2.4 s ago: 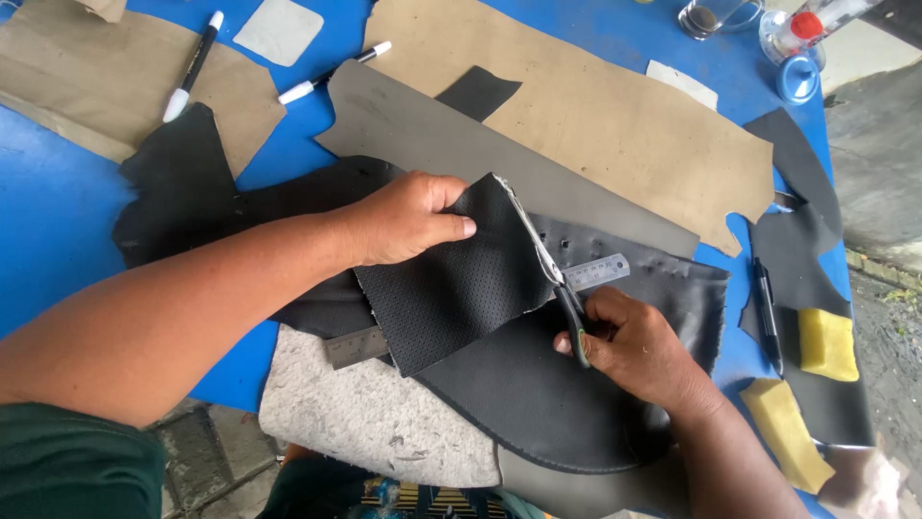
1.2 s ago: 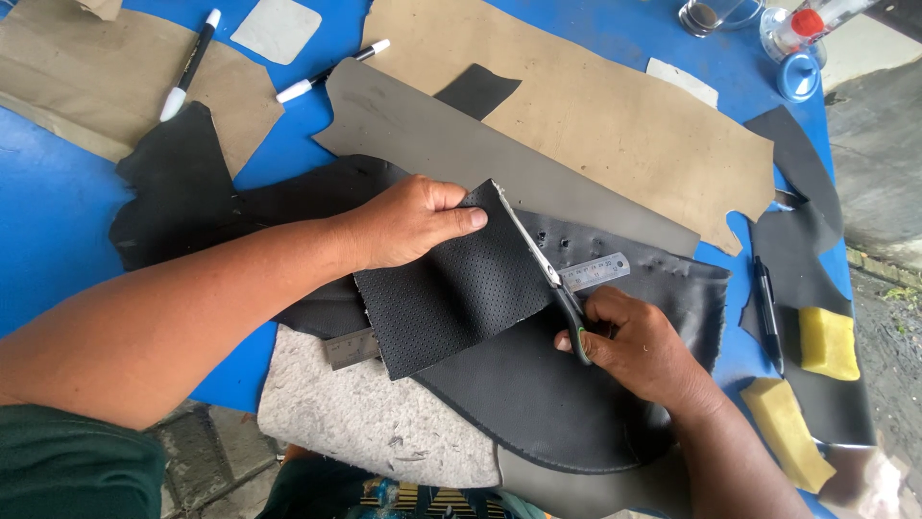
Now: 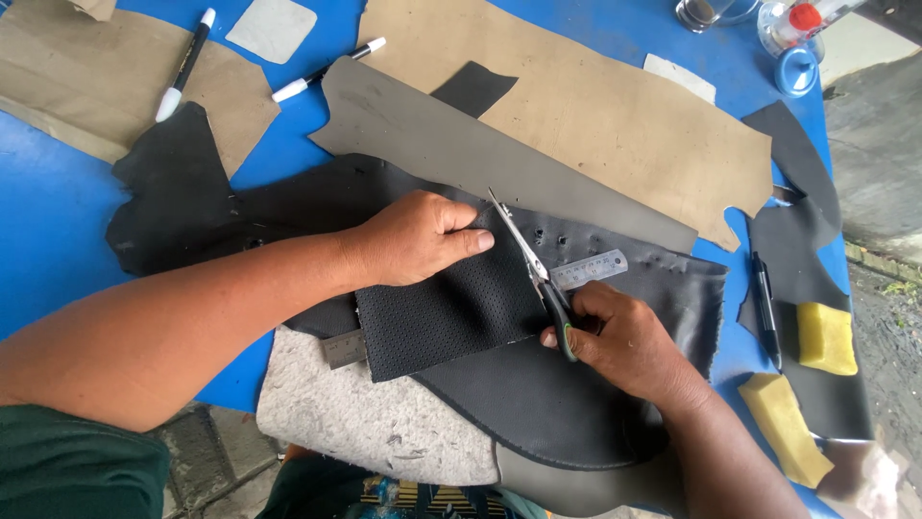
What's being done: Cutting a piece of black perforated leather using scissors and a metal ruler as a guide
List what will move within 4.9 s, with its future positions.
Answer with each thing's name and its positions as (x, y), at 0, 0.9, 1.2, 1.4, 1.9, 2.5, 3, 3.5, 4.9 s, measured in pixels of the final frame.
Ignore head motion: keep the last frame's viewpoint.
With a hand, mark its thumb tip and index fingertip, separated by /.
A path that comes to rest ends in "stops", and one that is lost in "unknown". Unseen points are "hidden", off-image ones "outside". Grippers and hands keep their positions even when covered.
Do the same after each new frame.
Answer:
black perforated leather piece: (451, 303) (447, 307) (440, 310) (444, 296) (446, 265) (456, 280) (470, 276) (475, 296) (469, 298)
black-handled scissors: (542, 278) (545, 274) (552, 276) (578, 270) (572, 272) (577, 266) (561, 279) (549, 286) (531, 279)
left hand: (485, 225)/(448, 250) (483, 234)/(449, 256) (482, 237)/(444, 255) (474, 220)/(447, 242) (460, 203)/(464, 192) (456, 212)/(465, 193) (468, 212)/(471, 207) (485, 225)/(495, 224) (497, 239)/(495, 241)
right hand: (546, 336)/(574, 329) (547, 326)/(573, 327) (557, 333)/(582, 334) (566, 333)/(583, 323) (565, 329)/(600, 319) (567, 319)/(598, 315) (560, 338)/(592, 325) (554, 348)/(582, 329) (538, 335)/(566, 321)

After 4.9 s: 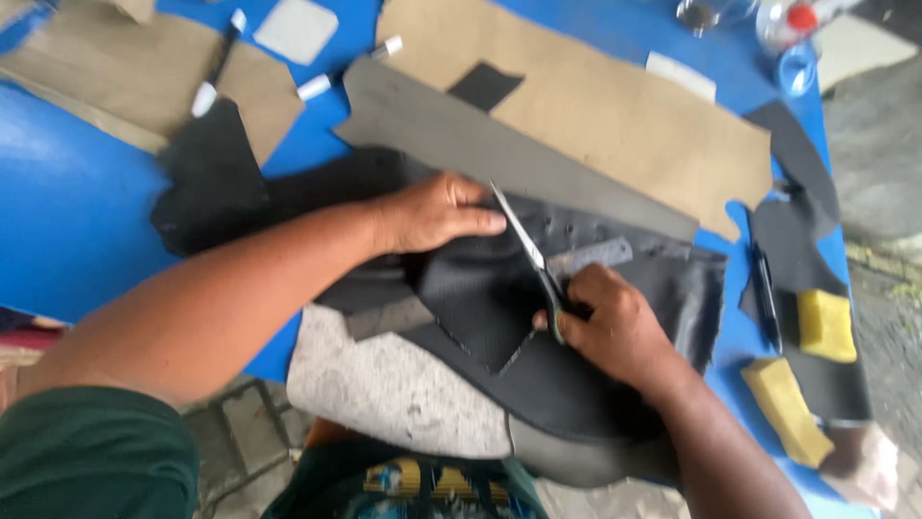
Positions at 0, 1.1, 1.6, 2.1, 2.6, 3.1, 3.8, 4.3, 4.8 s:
black perforated leather piece: (483, 281) (480, 289) (481, 315) (468, 238) (467, 251) (463, 249) (464, 263) stops
black-handled scissors: (540, 267) (562, 254) (575, 250) (573, 260) (566, 266) (560, 263) (552, 272) stops
left hand: (509, 226)/(507, 228) (487, 226)/(503, 206) (487, 277)/(504, 253) (473, 179)/(443, 206) (480, 189)/(455, 213) (479, 191)/(471, 208) (498, 210)/(498, 209) (500, 213)/(499, 213) (505, 227)/(508, 221)
right hand: (548, 319)/(574, 306) (554, 307)/(580, 310) (562, 302)/(590, 309) (570, 321)/(594, 314) (565, 330)/(593, 320) (559, 320)/(587, 319) (552, 332)/(583, 322) (550, 328)/(578, 321) (545, 322)/(574, 319)

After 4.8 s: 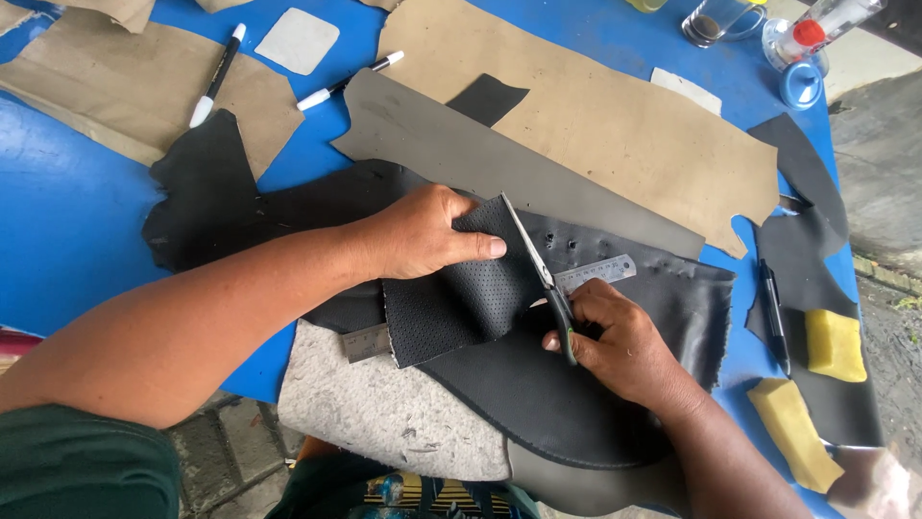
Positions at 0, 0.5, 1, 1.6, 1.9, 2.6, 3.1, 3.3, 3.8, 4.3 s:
black perforated leather piece: (461, 288) (455, 310) (457, 314) (461, 298) (462, 297) (457, 316) (456, 273) stops
black-handled scissors: (547, 283) (540, 285) (537, 284) (563, 284) (552, 287) (544, 287) (570, 286) (591, 294) (575, 301) (566, 293)
left hand: (504, 244)/(507, 237) (510, 265)/(519, 257) (506, 276)/(509, 269) (492, 249)/(498, 249) (500, 246)/(504, 244) (497, 257)/(506, 248) (478, 233)/(491, 224) (470, 224)/(484, 212) (465, 221)/(482, 206) (476, 228)/(485, 217)
right hand: (544, 341)/(574, 337) (536, 350)/(571, 335) (532, 351)/(566, 337) (560, 350)/(588, 335) (550, 347)/(580, 336) (539, 345)/(571, 335) (575, 355)/(604, 339) (592, 362)/(617, 342) (585, 369)/(614, 353) (576, 361)/(599, 352)

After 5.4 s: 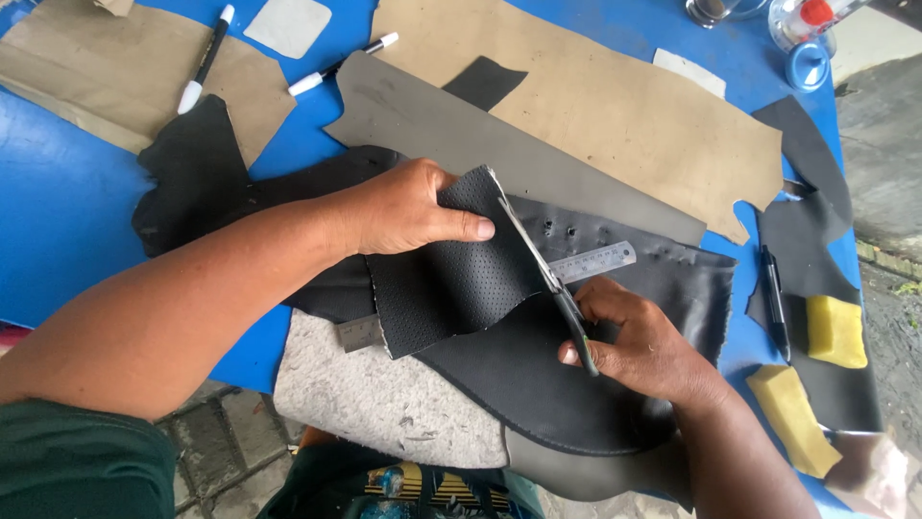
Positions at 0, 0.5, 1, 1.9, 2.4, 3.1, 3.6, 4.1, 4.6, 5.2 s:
black perforated leather piece: (454, 271) (452, 307) (484, 271) (474, 279) (487, 270) (477, 266) (479, 276) (481, 285) (480, 293) (444, 252)
black-handled scissors: (553, 283) (544, 283) (580, 263) (564, 265) (559, 273) (553, 274) (548, 270) (545, 267) (538, 268) (567, 254)
left hand: (490, 228)/(497, 211) (504, 268)/(512, 258) (503, 212)/(515, 210) (449, 225)/(466, 208) (488, 219)/(489, 214) (477, 218)/(482, 203) (487, 218)/(489, 211) (491, 231)/(497, 217) (498, 239)/(507, 228) (437, 186)/(453, 125)
right hand: (560, 352)/(583, 341) (548, 344)/(575, 341) (562, 333)/(576, 327) (564, 327)/(598, 309) (560, 338)/(593, 321) (555, 332)/(586, 324) (548, 332)/(582, 323) (545, 328)/(578, 322) (537, 330)/(573, 319) (554, 313)/(584, 310)

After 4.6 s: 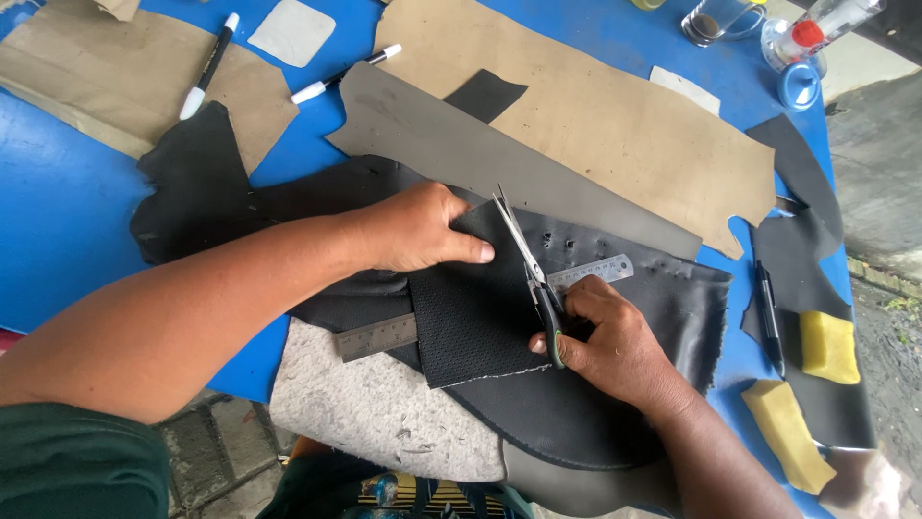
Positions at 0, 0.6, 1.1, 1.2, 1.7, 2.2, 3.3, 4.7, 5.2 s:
black perforated leather piece: (478, 303) (442, 261) (445, 262) (433, 237) (456, 226) (462, 235) (467, 281) (468, 265) (467, 275)
black-handled scissors: (536, 278) (565, 265) (562, 273) (563, 278) (563, 281) (560, 282) (548, 278) (557, 289) (553, 287)
left hand: (496, 249)/(505, 238) (437, 195)/(454, 135) (445, 228)/(443, 219) (441, 206)/(416, 207) (456, 173)/(467, 178) (464, 190)/(473, 188) (475, 239)/(451, 254) (479, 223)/(457, 239) (476, 240)/(467, 251)
right hand: (534, 340)/(570, 330) (551, 324)/(581, 320) (553, 337)/(580, 325) (554, 340)/(578, 327) (552, 346)/(575, 333) (553, 343)/(580, 341) (540, 342)/(567, 338) stops

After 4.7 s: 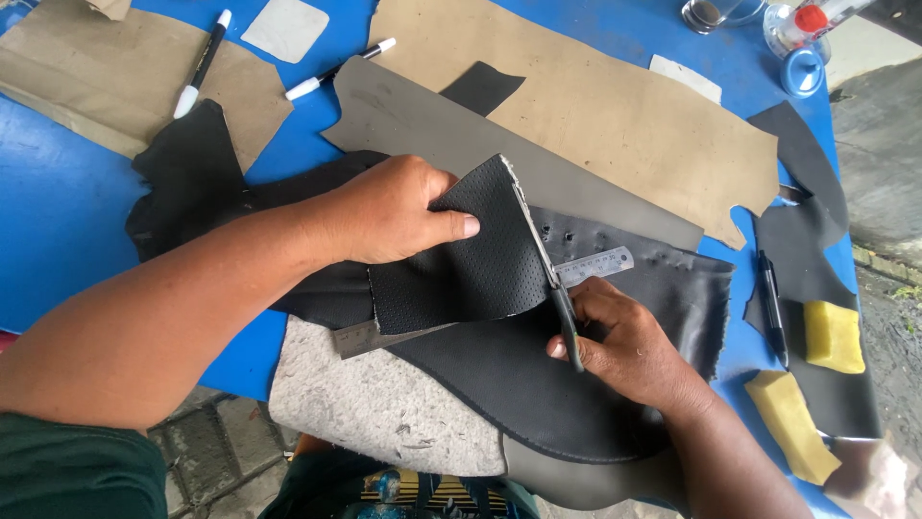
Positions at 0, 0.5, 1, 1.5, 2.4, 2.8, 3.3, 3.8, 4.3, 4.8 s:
black perforated leather piece: (464, 259) (464, 270) (453, 233) (456, 213) (453, 218) (450, 219) (452, 219) (461, 233) (476, 252) (485, 271)
black-handled scissors: (555, 283) (551, 280) (573, 278) (569, 286) (569, 291) (564, 293) (564, 295) (565, 290) (567, 289) (569, 298)
left hand: (474, 217)/(451, 233) (471, 234)/(462, 245) (464, 191)/(440, 204) (453, 164)/(433, 188) (452, 169)/(424, 191) (448, 169)/(416, 195) (457, 175)/(443, 192) (460, 186)/(466, 193) (487, 206)/(452, 229) (490, 231)/(442, 240)
right hand: (549, 343)/(573, 337) (542, 342)/(566, 337) (564, 347)/(583, 338) (566, 355)/(589, 348) (571, 362)/(580, 354) (567, 359)/(579, 356) (565, 365)/(582, 360) (563, 357)/(581, 355) (562, 358)/(577, 348) (559, 355)/(570, 356)

